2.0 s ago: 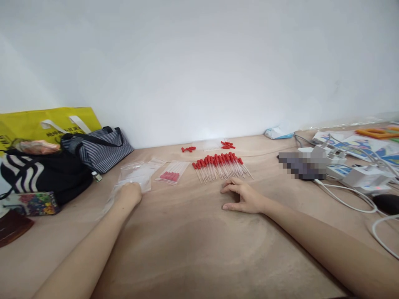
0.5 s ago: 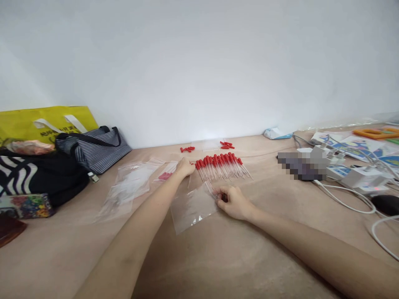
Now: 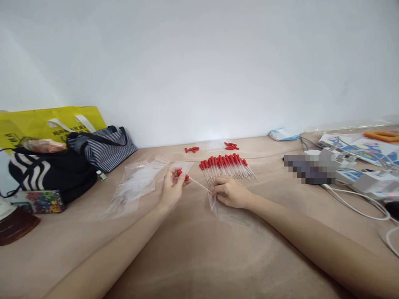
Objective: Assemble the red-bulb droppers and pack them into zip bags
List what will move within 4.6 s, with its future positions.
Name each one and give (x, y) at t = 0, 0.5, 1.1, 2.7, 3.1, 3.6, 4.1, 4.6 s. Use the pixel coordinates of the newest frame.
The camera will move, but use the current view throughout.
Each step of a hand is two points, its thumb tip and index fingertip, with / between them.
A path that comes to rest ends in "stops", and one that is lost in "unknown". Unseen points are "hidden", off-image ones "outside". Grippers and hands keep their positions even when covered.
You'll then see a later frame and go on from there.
clear zip bag: (229, 208) (228, 203) (224, 203) (219, 204) stops
red-bulb dropper: (193, 180) (200, 192) (213, 200) (222, 200) stops
red-bulb dropper: hidden hidden hidden (197, 167) (181, 190) (188, 193) (203, 195) (219, 197)
left hand: (185, 172)/(182, 170) (194, 188)/(190, 185) (203, 202)/(203, 195) (196, 151)/(196, 150) (173, 181)/(167, 177) (179, 184)/(174, 183) (194, 195)/(189, 192) (204, 198)/(204, 198)
right hand: (220, 194)/(213, 198) (223, 196)/(219, 188) (229, 218)/(220, 188) (233, 216)/(223, 194) stops

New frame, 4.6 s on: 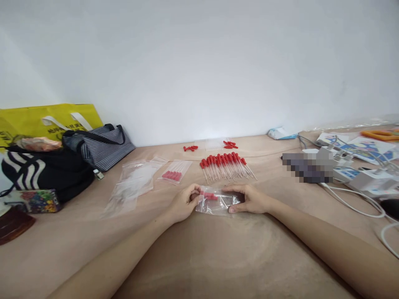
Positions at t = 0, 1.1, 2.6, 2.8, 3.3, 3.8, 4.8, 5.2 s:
red-bulb dropper: hidden (203, 170) (200, 192) (205, 192) (209, 194) (214, 192) stops
red-bulb dropper: hidden hidden hidden hidden hidden hidden (202, 168) (176, 180)
left hand: (203, 197)/(202, 196) (203, 162)/(202, 162) (192, 189)/(187, 189) (197, 193)/(193, 188) (199, 193)/(192, 196) (200, 198)/(197, 194) (202, 150)/(201, 150) (166, 169)/(162, 168)
right hand: (232, 214)/(221, 191) (230, 206)/(225, 190) stops

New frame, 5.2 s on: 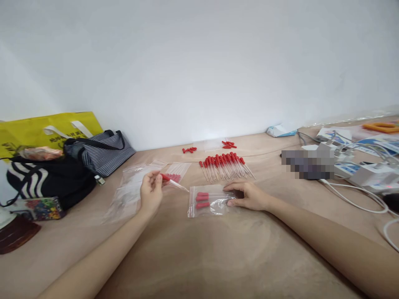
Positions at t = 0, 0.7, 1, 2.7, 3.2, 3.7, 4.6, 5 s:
red-bulb dropper: (175, 183) (186, 190) (200, 190) (210, 187) (211, 188) (210, 189) hidden hidden
red-bulb dropper: hidden hidden hidden (204, 171) (184, 171) (172, 188) (198, 194) (210, 192)
left hand: (164, 172)/(161, 171) (174, 185)/(172, 186) (190, 189)/(185, 187) (203, 157)/(201, 156) (182, 158)/(182, 158) (164, 184)/(161, 182) (190, 196)/(193, 193) (197, 195)/(197, 191)

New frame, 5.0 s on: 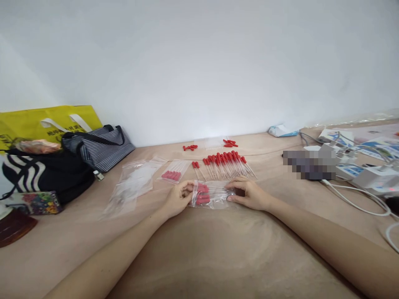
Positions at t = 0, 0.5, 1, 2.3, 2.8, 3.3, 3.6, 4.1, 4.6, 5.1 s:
clear zip bag: (212, 194) (212, 194) (208, 205) (170, 171) stops
clear zip bag: hidden hidden hidden hidden hidden (190, 201) (190, 202) (191, 200) (195, 200) (199, 200)
red-bulb dropper: (201, 171) (201, 171) (201, 171) (201, 171) (201, 171) (201, 171) (203, 168) (208, 162) (233, 180) (228, 184)
left hand: (198, 194)/(198, 189) (195, 188)/(193, 188) (204, 200)/(198, 191) (156, 177)/(147, 173) unknown
right hand: (229, 201)/(225, 190) (229, 201)/(224, 191) (230, 208)/(221, 195) (229, 205)/(221, 195) (229, 205)/(222, 196) (212, 176)/(209, 175) (195, 169)/(193, 167) (206, 167)/(206, 154) (236, 173)/(245, 167) (231, 178)/(239, 173)

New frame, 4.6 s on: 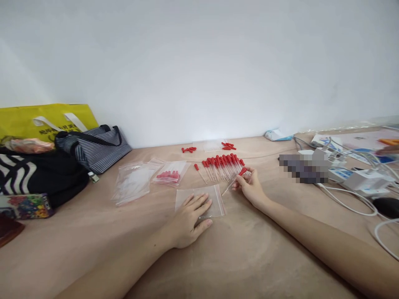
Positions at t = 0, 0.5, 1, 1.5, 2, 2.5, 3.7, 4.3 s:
clear zip bag: (195, 202) (200, 202) (202, 202) (207, 203) (210, 202) (213, 203) (216, 200) (216, 201)
red-bulb dropper: (234, 182) (229, 185) (222, 202) (219, 200) (214, 204) stops
red-bulb dropper: hidden hidden hidden hidden hidden (247, 169) (245, 181) (227, 196)
right hand: (236, 175)/(244, 170) (231, 180)/(239, 175) (226, 205)/(231, 202) (231, 202)/(229, 200) (224, 205)/(227, 205) (243, 173)/(244, 174) (245, 176)/(252, 170) (230, 201)/(232, 199)

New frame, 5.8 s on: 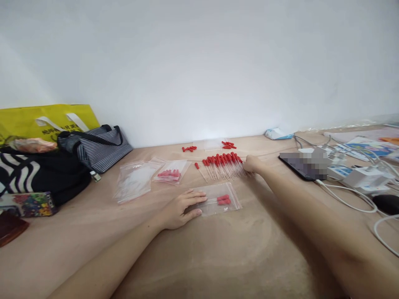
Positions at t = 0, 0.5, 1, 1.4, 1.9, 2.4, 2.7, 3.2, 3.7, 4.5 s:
red-bulb dropper: (245, 168) (248, 169) (243, 179) (222, 191) (214, 195) stops
red-bulb dropper: (201, 172) (201, 172) (201, 172) (201, 172) (201, 172) (204, 177) (206, 181) (215, 199) (231, 186) (258, 178)
left hand: (201, 213)/(209, 200) (201, 212)/(209, 200) (201, 212)/(210, 201) (200, 212)/(208, 194) (199, 195)/(203, 191) unknown
right hand: (240, 166)/(241, 167) (246, 169)/(248, 158) (246, 171)/(254, 172) (233, 185)/(235, 187) (232, 189)/(230, 189) (237, 185)/(237, 179) (234, 187)/(233, 180) (222, 203)/(219, 199) (233, 187)/(232, 188) (260, 179)/(262, 180)

